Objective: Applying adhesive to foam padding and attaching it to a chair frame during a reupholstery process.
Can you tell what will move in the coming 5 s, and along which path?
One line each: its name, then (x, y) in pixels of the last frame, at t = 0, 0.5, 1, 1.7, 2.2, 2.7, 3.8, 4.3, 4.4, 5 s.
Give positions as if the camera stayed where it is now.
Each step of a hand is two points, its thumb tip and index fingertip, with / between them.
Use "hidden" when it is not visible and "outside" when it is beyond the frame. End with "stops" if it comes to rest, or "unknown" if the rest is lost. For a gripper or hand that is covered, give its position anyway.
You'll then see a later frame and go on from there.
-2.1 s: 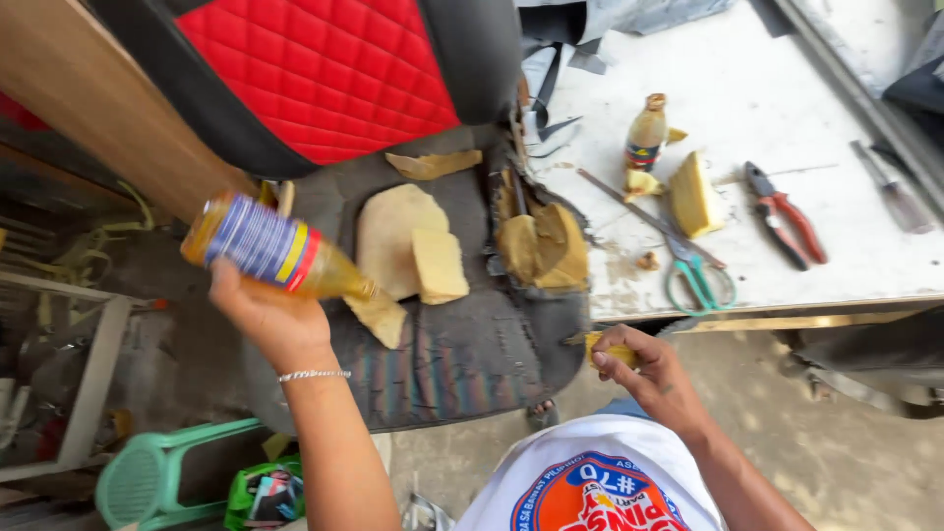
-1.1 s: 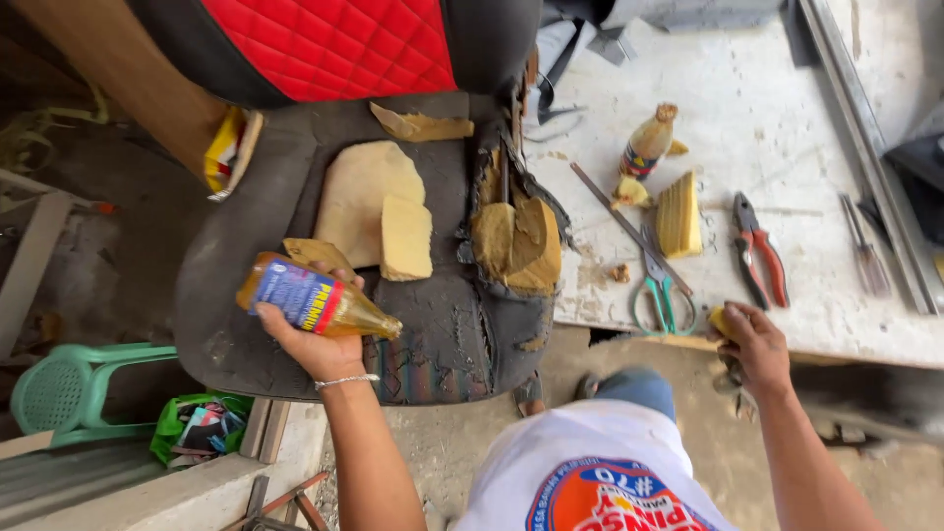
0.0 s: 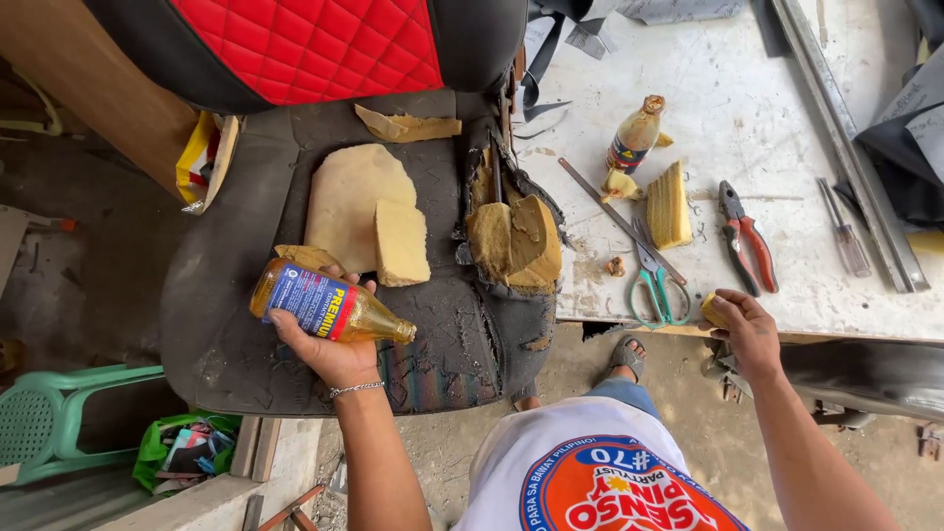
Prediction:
glue bottle with blue label: (323, 305) (304, 293) (312, 323) outside outside (233, 403) (226, 342) (229, 342) (230, 338) (249, 348)
small yellow foam applicator: (715, 311) (715, 309) (694, 356) outside (688, 478) (655, 445) (642, 452) stops
left hand: (275, 317)/(312, 268) (252, 305)/(288, 252) (259, 333)/(293, 283) outside/(326, 510) outside/(258, 473) (149, 456)/(190, 364) (205, 364)/(132, 312) (199, 369)/(141, 312) (203, 363)/(137, 310) (232, 371)/(176, 308)
right hand: (715, 300)/(714, 294) (718, 296)/(716, 294) (682, 357)/(688, 343) outside (681, 475)/(677, 462) (644, 443)/(649, 425) (635, 451)/(637, 439) stops

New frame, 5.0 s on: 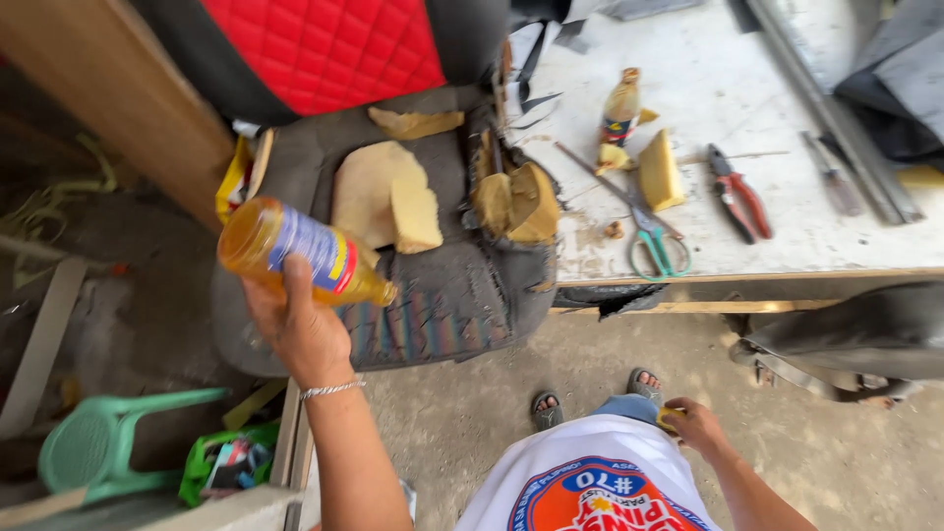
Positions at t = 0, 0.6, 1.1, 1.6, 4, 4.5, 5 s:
glue bottle with blue label: (302, 255) (430, 266) (450, 252) (449, 255) hidden hidden (443, 239)
small yellow foam applicator: (670, 419) (663, 395) (677, 396) hidden hidden hidden hidden
left hand: (292, 261)/(245, 228) (419, 270)/(411, 237) (435, 244)/(435, 212) (430, 247)/(435, 216) unknown
right hand: (663, 415)/(663, 407) (656, 390)/(655, 381) (669, 388)/(660, 392) (691, 400)/(686, 401) (605, 314)/(612, 258) (607, 321)/(613, 273) (605, 324)/(619, 266)

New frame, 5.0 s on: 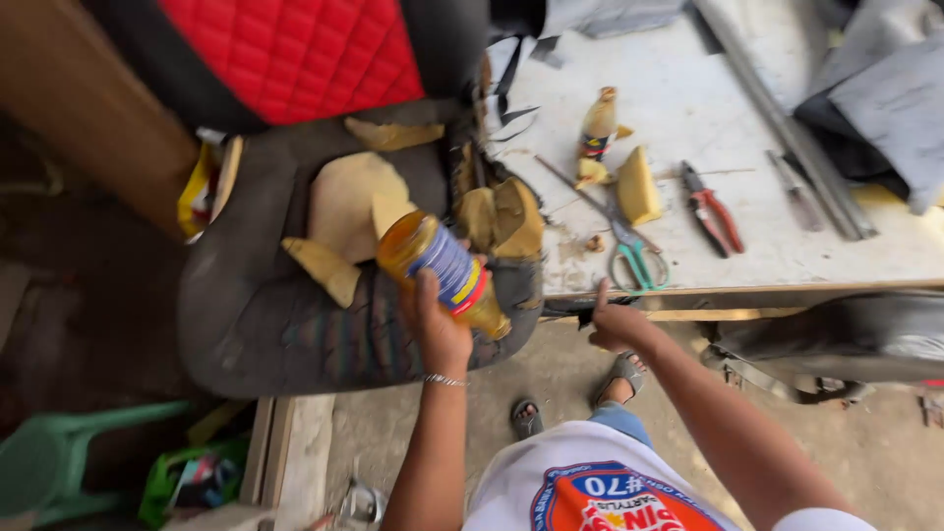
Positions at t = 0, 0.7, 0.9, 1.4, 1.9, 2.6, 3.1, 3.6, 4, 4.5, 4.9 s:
glue bottle with blue label: (440, 270) (424, 272) (431, 277) (426, 328) (487, 360) (478, 351) (381, 284) (346, 269) (312, 228) (294, 243) (359, 347)
small yellow foam applicator: hidden hidden hidden hidden hidden (636, 341) (603, 351) (592, 349) (597, 345) (594, 349) (621, 352)
left hand: (436, 260)/(422, 242) (432, 266)/(403, 245) (436, 269)/(401, 240) (421, 343)/(403, 295) (491, 364)/(441, 331) (483, 360)/(432, 320) (368, 281)/(350, 250) (332, 273)/(325, 232) (277, 235)/(297, 193) (307, 243)/(254, 208) (354, 363)/(299, 318)
right hand: (591, 344)/(604, 286) (585, 347)/(601, 289) (585, 347)/(599, 289) (598, 338)/(592, 286) (616, 338)/(600, 286) (617, 336)/(603, 285) (585, 343)/(608, 292) (572, 344)/(606, 296) (577, 340)/(608, 292) (579, 343)/(607, 291) (601, 350)/(605, 292)

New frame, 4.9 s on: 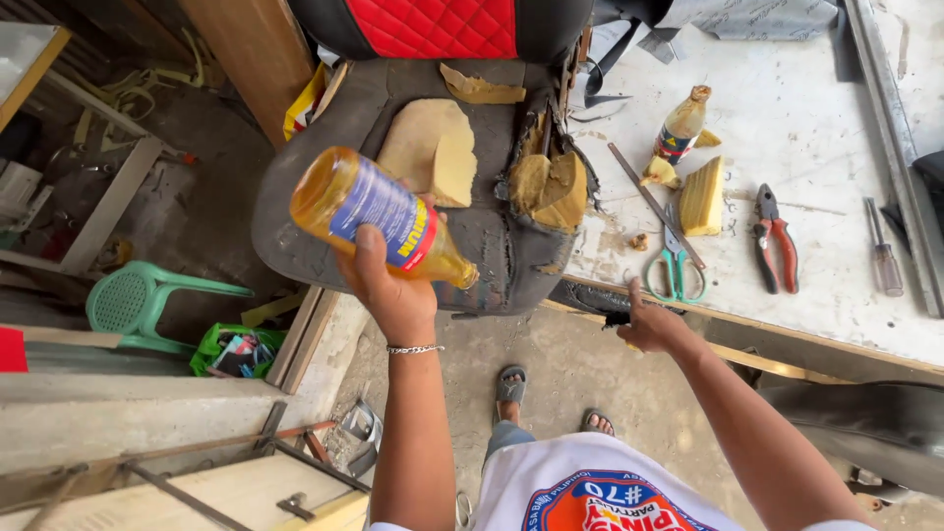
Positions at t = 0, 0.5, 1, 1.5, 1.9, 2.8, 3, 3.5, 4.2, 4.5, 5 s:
glue bottle with blue label: (378, 218) (413, 271) (419, 275) (387, 197) (343, 172) (288, 143) (298, 150) (329, 136) (362, 128) (397, 133) (449, 301)
small yellow foam applicator: (631, 344) hidden hidden hidden (598, 343) (622, 233) (621, 236) (617, 246) (609, 264) (500, 229) (521, 336)
left hand: (369, 224)/(340, 183) (409, 282)/(379, 238) (419, 290)/(387, 248) (407, 209)/(348, 177) (347, 179)/(323, 141) (283, 151)/(266, 117) (292, 152)/(267, 120) (335, 130)/(306, 113) (374, 141)/(332, 110) (411, 137)/(361, 105) (479, 289)/(417, 268)
right hand: (612, 335)/(636, 284) (619, 333)/(634, 281) (625, 336)/(634, 282) (607, 333)/(634, 286) (589, 330)/(632, 294) (626, 228)/(637, 218) (593, 195)/(603, 186) (583, 189)/(597, 177) (622, 265)/(626, 247) (508, 228)/(511, 208) (531, 342)/(525, 316)

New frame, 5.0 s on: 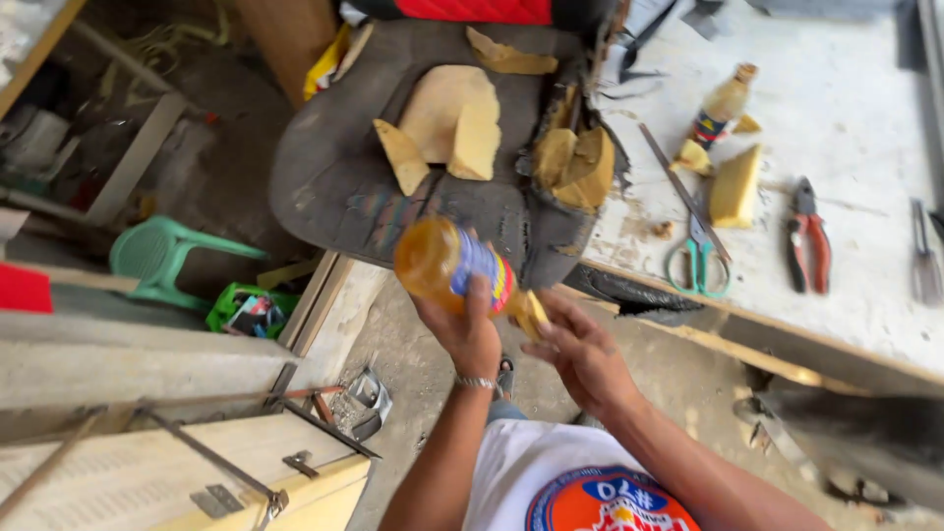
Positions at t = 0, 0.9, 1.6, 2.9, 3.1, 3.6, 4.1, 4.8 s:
glue bottle with blue label: (457, 270) (399, 189) (306, 156) (318, 140) (329, 129) (337, 113) (344, 97) (472, 183)
small yellow foam applicator: (529, 313) (475, 250) (409, 221) (423, 218) (424, 217) (437, 203) (470, 201) (561, 235)
left hand: (489, 259)/(427, 233) (438, 192)/(372, 162) (329, 165)/(287, 131) (339, 152)/(295, 115) (352, 134)/(303, 107) (332, 122)/(286, 104) (343, 102)/(305, 77) (470, 196)/(432, 158)
right hand: (539, 318)/(535, 292) (482, 247)/(480, 230) (413, 225)/(422, 207) (425, 224)/(435, 204) (426, 221)/(436, 200) (437, 212)/(443, 201) (483, 210)/(479, 196) (570, 234)/(562, 215)

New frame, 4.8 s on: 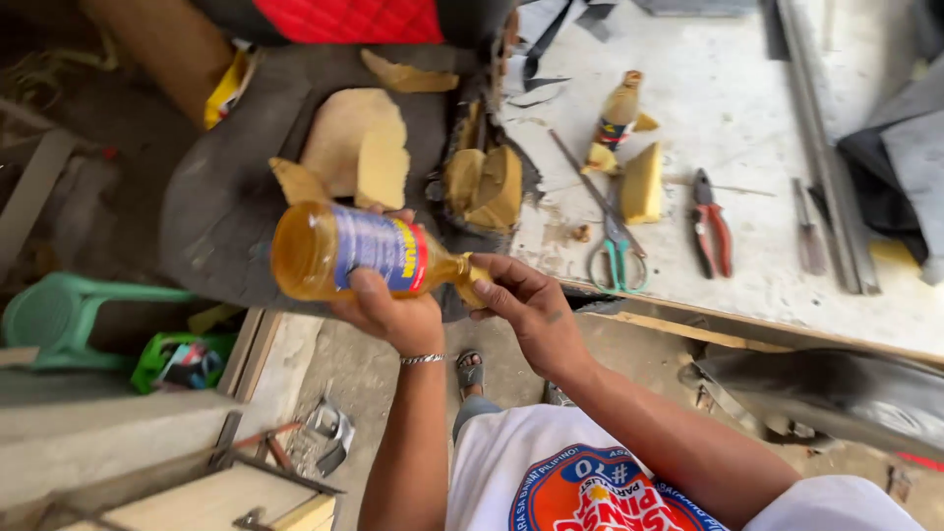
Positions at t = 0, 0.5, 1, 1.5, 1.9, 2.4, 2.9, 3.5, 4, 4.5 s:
glue bottle with blue label: (363, 254) (194, 291) (172, 152) (172, 157) (112, 243) (94, 241) (87, 201) (154, 203) (272, 204) (235, 191)
small yellow foam applicator: (472, 283) (344, 293) (326, 216) (305, 191) (274, 231) (252, 242) (215, 251) (329, 277) (433, 287) (470, 285)
pale yellow rectangular foam wedge: (382, 168) (382, 168) (382, 168) (382, 168) (382, 168) (383, 196) (385, 233) (402, 239) stops
left hand: (359, 273)/(318, 231) (161, 314)/(164, 268) (117, 161)/(164, 112) (119, 165)/(165, 131) (59, 252)/(95, 222) (29, 252)/(86, 219) (16, 214)/(90, 169) (105, 211)/(129, 168) (204, 192)/(253, 154) (153, 190)/(199, 144)
right hand: (479, 283)/(472, 261) (352, 292)/(350, 273) (344, 221)/(345, 199) (357, 242)/(349, 228) (371, 218)/(364, 168) (383, 201)/(393, 175) (343, 290)/(339, 232) (327, 294)/(346, 256) (434, 310)/(446, 271) (466, 304)/(484, 267)

